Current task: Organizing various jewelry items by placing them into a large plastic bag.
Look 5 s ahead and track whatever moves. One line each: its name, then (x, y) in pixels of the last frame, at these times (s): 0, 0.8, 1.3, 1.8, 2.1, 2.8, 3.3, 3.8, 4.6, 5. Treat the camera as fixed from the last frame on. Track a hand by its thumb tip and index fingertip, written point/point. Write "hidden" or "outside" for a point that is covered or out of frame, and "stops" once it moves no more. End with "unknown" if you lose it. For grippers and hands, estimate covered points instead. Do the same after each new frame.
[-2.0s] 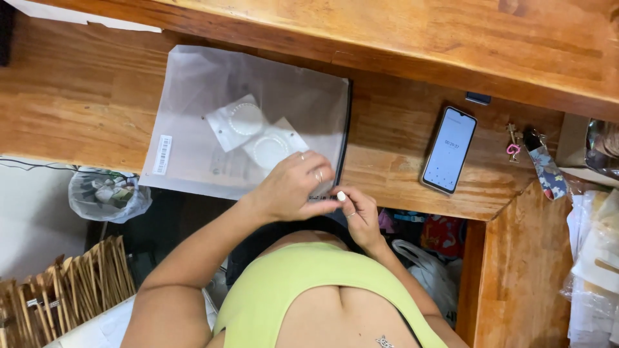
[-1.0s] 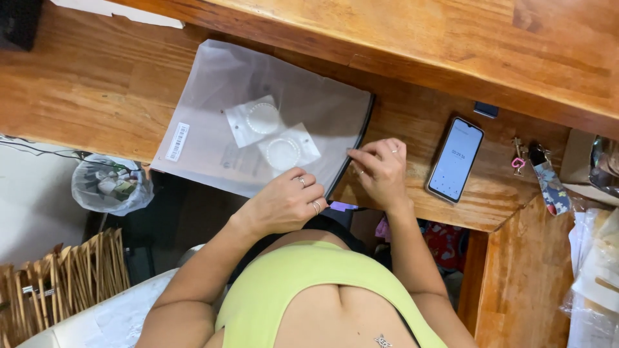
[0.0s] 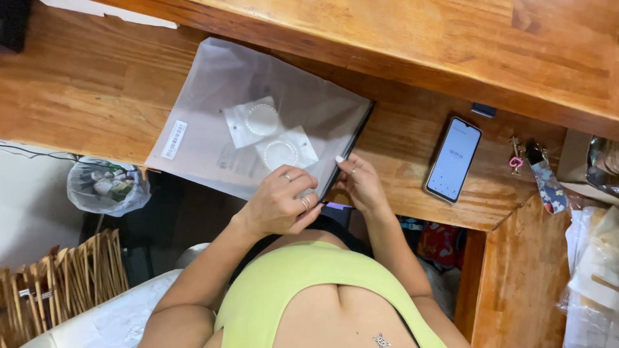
large frosted plastic zip bag: (261, 123) (265, 122) (261, 122) (258, 119) (257, 116) (256, 120) (252, 119) (249, 112) (245, 121) (246, 119)
bead bracelet in small clear packet: (253, 121) (253, 121) (253, 121) (253, 121) (253, 121) (253, 121) (241, 126) (352, 150) (393, 118) (393, 118)
bead bracelet in small clear packet: (285, 152) (285, 152) (282, 149) (354, 155) (390, 155) (373, 147) (373, 147) (373, 147) (367, 157) (357, 171)
left hand: (325, 204)/(308, 203) (323, 166)/(314, 172) (333, 174)/(330, 175) (303, 157)/(304, 152) (301, 154)/(302, 151) (318, 167)/(320, 163) (314, 164)/(316, 160) (295, 153)/(298, 149) (311, 173)/(322, 157) (310, 164)/(324, 146)
right hand: (339, 161)/(336, 160) (349, 157)/(354, 151) (318, 150)/(315, 148) (377, 149)/(379, 145) (411, 144)/(414, 143) (267, 123)/(259, 118) (271, 144)/(274, 142) (359, 161)/(356, 147) (364, 170)/(377, 142) (341, 208)/(342, 178)

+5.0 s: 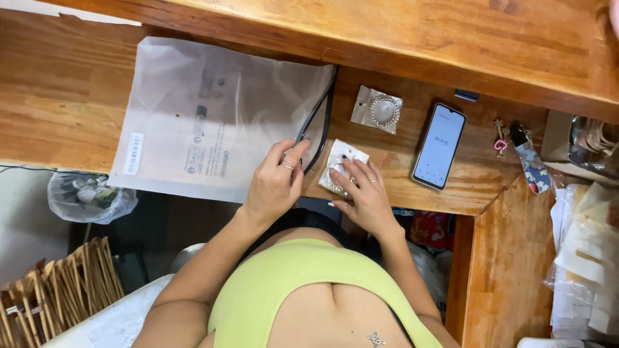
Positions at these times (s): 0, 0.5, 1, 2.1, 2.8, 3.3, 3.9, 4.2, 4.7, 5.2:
large frosted plastic zip bag: (224, 120) (230, 120) (243, 124) (235, 119) (237, 122) (241, 129) (238, 126) stops
bead bracelet in small clear packet: (377, 109) (377, 109) (377, 109) (371, 119) (330, 150) (269, 137) (261, 138) (261, 138) (246, 136) (258, 138)
bead bracelet in small clear packet: (343, 167) (337, 151) (263, 129) (230, 128) stops
left hand: (295, 162)/(308, 143) (296, 168)/(307, 156) (315, 181)/(327, 171) (303, 174)/(315, 155) (305, 173)/(321, 151) (316, 183)/(335, 162) (306, 175)/(320, 160) (311, 176)/(324, 162) (319, 186)/(331, 163) (320, 178)/(338, 163)
right hand: (331, 203)/(330, 173) (358, 164)/(341, 166) (290, 134)/(278, 129) (371, 128)/(375, 107) (336, 149)/(327, 147) (304, 134)/(300, 129) (349, 154)/(346, 146) (337, 159)/(334, 155) (274, 160)/(258, 139) (361, 104)/(365, 101)

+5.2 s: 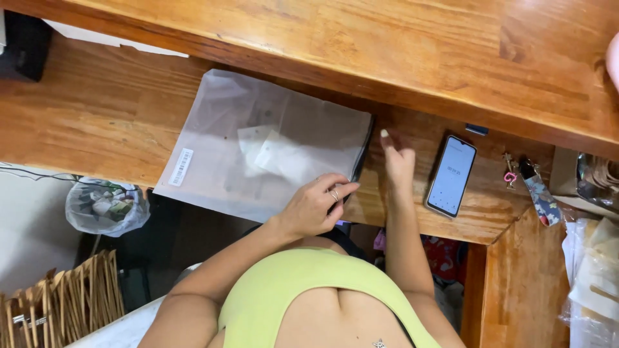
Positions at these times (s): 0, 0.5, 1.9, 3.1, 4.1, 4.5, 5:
large frosted plastic zip bag: (265, 148) (263, 151) (274, 155) (273, 152) (274, 152) (271, 154) (278, 152)
left hand: (341, 199)/(358, 185) (358, 109)/(348, 94) (362, 228)/(358, 187) (337, 239)/(320, 236) (344, 208)/(334, 187) (323, 189)/(318, 180) (346, 207)/(354, 213)
right hand: (379, 132)/(382, 130) (358, 114)/(362, 112) (360, 212)/(356, 204) (368, 165)/(367, 163) (344, 189)/(349, 185) (349, 189)/(348, 186) (316, 166)/(317, 163)

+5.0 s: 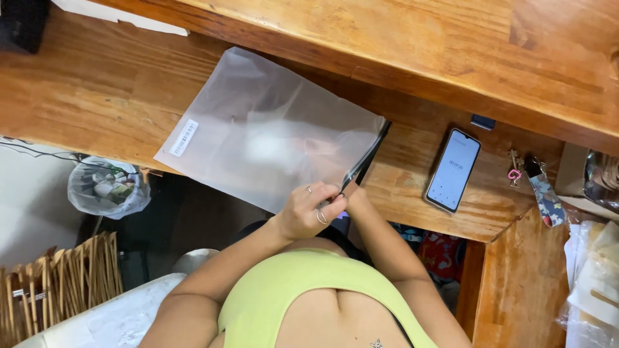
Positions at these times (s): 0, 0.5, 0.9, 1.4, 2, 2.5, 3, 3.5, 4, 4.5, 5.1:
large frosted plastic zip bag: (273, 135) (265, 130) (266, 124) (263, 128) (260, 130) (262, 128) (259, 123) stops
bead bracelet in small clear packet: (279, 145) (273, 142) (383, 171) (379, 165) stops
bead bracelet in small clear packet: (264, 130) (264, 130) (264, 130) (264, 130) (239, 134) (263, 144) (339, 171) (392, 157) (397, 147) (393, 151) (366, 177)
left hand: (340, 195)/(348, 201) (328, 182)/(331, 185) (306, 167)/(311, 170) (321, 179)/(326, 179) (334, 196)/(350, 192) (327, 188)/(343, 188) (318, 174)/(329, 179) (326, 182)/(334, 182) (328, 182)/(333, 180) (330, 183)/(334, 182) (330, 181)/(340, 183)
right hand: (315, 156)/(316, 153) (319, 160)/(325, 147) (379, 180)/(414, 164) (378, 167)/(399, 152) (254, 158)/(237, 124) (280, 158)/(275, 144) (340, 188)/(337, 179) (394, 170)/(390, 158) (385, 171)/(388, 156) (375, 170)/(398, 156) (380, 175)/(389, 166)

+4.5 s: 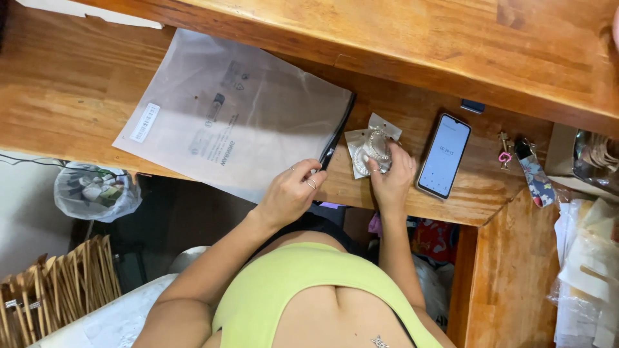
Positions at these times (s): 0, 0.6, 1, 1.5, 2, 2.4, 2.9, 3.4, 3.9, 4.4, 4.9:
large frosted plastic zip bag: (235, 116) (239, 118) (249, 125) (238, 115) (238, 118) (237, 121) (228, 118) (240, 119) (239, 125) stops
bead bracelet in small clear packet: (360, 155) (360, 155) (360, 155) (363, 151) (371, 162) (368, 164) (337, 157) (261, 140) (261, 167) stops
bead bracelet in small clear packet: (380, 140) (355, 170) (282, 140) (231, 126) stops
left hand: (318, 176)/(322, 174) (318, 174)/(328, 175) (327, 187)/(335, 190) (312, 168)/(323, 173) (344, 177)/(351, 152) (318, 167)/(317, 149) (302, 157)/(309, 139) (316, 163)/(330, 153) (336, 169)/(338, 161) (331, 104)/(333, 80) (312, 65)/(309, 65)
right hand: (364, 159)/(387, 144) (368, 165)/(378, 155) (305, 128)/(298, 129) (353, 159)/(354, 145) (368, 179)/(375, 159) (384, 177)/(387, 162) (366, 148)/(357, 138) (319, 157)/(315, 150) (349, 93)/(346, 96) (339, 108)/(335, 106) (329, 144)/(329, 148)

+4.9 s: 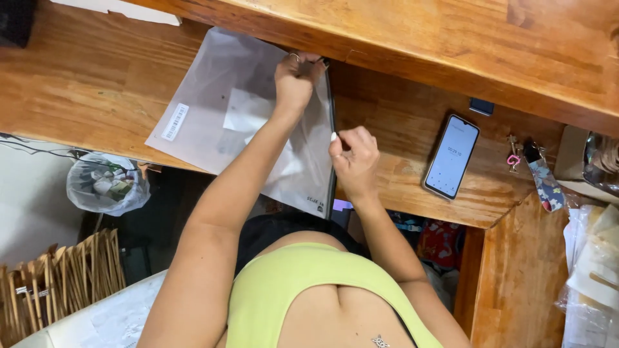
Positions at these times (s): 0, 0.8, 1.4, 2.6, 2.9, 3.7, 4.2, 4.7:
large frosted plastic zip bag: (247, 121) (253, 113) (263, 111) (262, 120) (263, 118) (262, 121) (269, 118) (264, 122)
bead bracelet in small clear packet: (280, 159) (280, 159) (280, 159) (280, 159) (280, 159) (280, 159) (280, 159) (258, 156)
left hand: (322, 62)/(320, 62) (337, 143)/(337, 118) (331, 193)/(330, 192) (304, 202)/(299, 200) (305, 191)/(303, 191) (306, 141)/(300, 146) (339, 162)/(344, 162) (342, 171)/(352, 156)
right hand: (337, 139)/(337, 144) (335, 194)/(337, 181) (332, 196)/(328, 189) (380, 120)/(380, 110) (356, 153)/(352, 152) (330, 170)/(337, 175) (337, 163)/(336, 161) (321, 152)/(324, 147)

